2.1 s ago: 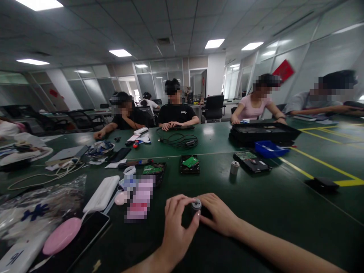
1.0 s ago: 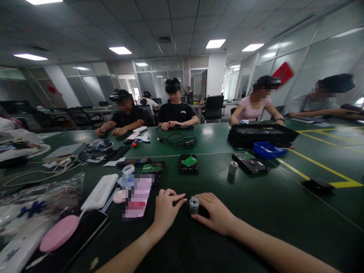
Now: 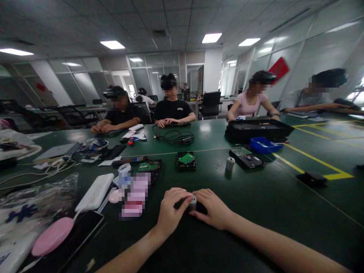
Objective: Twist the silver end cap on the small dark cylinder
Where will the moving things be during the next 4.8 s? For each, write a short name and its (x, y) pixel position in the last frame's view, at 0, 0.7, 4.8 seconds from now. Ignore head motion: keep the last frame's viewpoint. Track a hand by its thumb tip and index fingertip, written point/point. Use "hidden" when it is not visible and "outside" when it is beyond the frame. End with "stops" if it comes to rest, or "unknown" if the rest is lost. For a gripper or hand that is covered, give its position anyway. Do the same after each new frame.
right hand: (191, 215)/(189, 202) (191, 215)/(188, 201) (205, 184)/(206, 186)

